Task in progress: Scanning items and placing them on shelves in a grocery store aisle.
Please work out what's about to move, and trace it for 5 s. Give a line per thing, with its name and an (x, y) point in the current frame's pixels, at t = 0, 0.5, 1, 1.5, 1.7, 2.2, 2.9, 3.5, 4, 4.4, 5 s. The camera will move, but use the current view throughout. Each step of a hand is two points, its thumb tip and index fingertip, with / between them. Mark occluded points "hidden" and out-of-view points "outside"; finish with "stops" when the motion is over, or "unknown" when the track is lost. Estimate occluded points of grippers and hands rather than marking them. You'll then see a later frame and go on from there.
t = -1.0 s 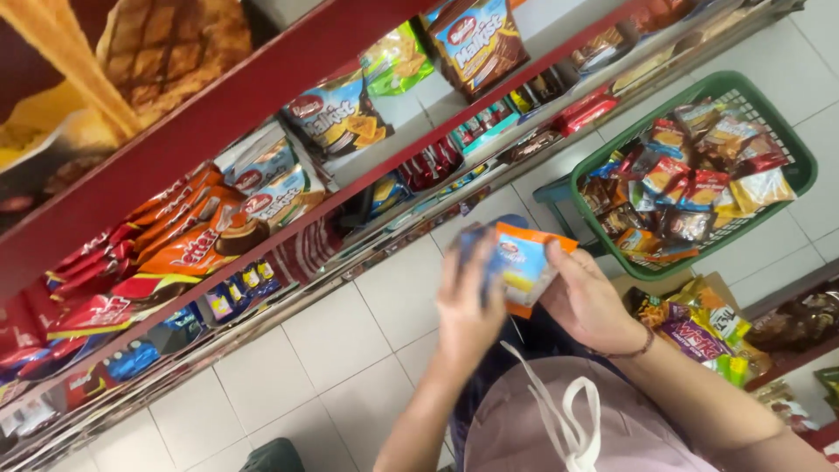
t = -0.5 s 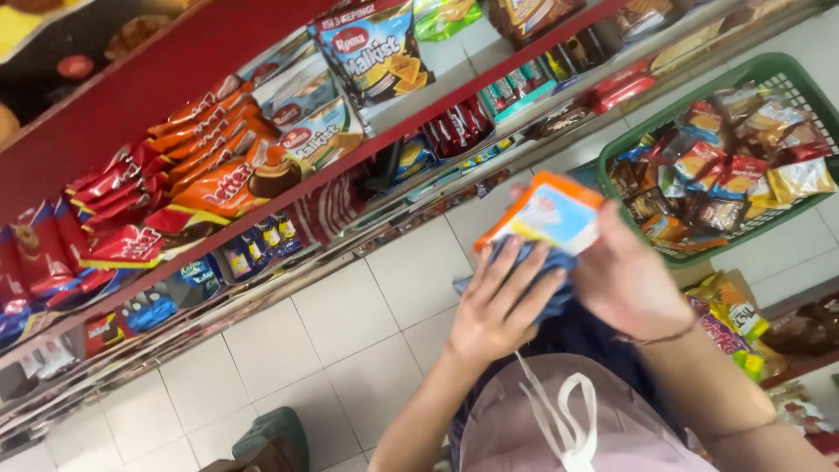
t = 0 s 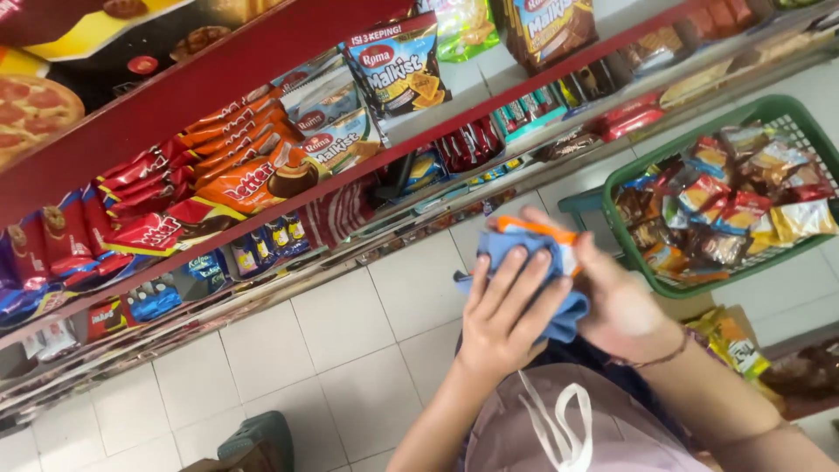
orange Malkist cracker packet: (544, 246) (569, 225) (587, 222) (622, 180) (613, 199) (605, 197) (641, 189) (591, 227) (458, 233) (434, 236) (421, 274)
blue cloth: (535, 282) (526, 265) (606, 284) (644, 270) (632, 267) (605, 273) (507, 175) (443, 161) stops
maroon striped cloth: (340, 214) (340, 214) (340, 214) (340, 214) (340, 214) (340, 214) (340, 214) (296, 235) (243, 328) (228, 310) (281, 348)
left hand: (547, 314)/(554, 277) (556, 267)/(504, 240) (585, 295)/(583, 272) (595, 278)/(606, 246) (586, 265)/(568, 235) (581, 270)/(574, 234) (504, 198)/(499, 163) (377, 197)/(361, 185) (420, 285)/(384, 242) (419, 320)/(404, 276) (372, 313)/(376, 297)
right hand: (588, 232)/(528, 223) (624, 189)/(574, 167) (609, 208)/(563, 205) (687, 141)/(590, 140) (654, 170)/(581, 163) (643, 170)/(574, 170) (682, 154)/(632, 148) (616, 198)/(591, 196) (467, 238)/(453, 223) (445, 251)/(418, 234) (459, 255)/(419, 227)

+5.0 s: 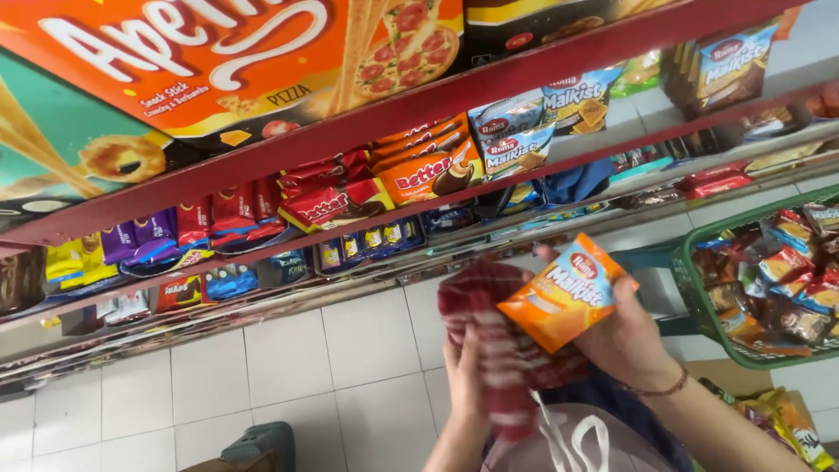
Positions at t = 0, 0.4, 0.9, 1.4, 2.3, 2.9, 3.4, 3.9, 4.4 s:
orange Malkist cracker packet: (566, 292) (559, 264) hidden hidden (637, 322) (700, 295) (728, 265) (751, 263) (777, 289)
maroon striped cloth: (498, 341) (514, 303) (532, 325) (554, 304) (433, 224) (476, 230) stops
black barcode scanner: (492, 202) (492, 202) (492, 202) (492, 202) (492, 202) (497, 213) (738, 344) (587, 251) (495, 212)
left hand: (484, 329)/(480, 314) (535, 341)/(506, 318) (557, 375)/(556, 309) (553, 351)/(560, 328) (476, 200)/(469, 183) (498, 227)/(478, 233) (684, 407)/(661, 362) (571, 290)/(545, 266) (494, 212)/(463, 202)
right hand: (626, 277)/(560, 246) (573, 271)/(540, 257) (581, 301)/(543, 296) (604, 275)/(555, 279) (647, 326)/(628, 291) (705, 298)/(697, 276) (730, 268)/(718, 248) (774, 255)/(728, 233) (831, 246)/(735, 235)

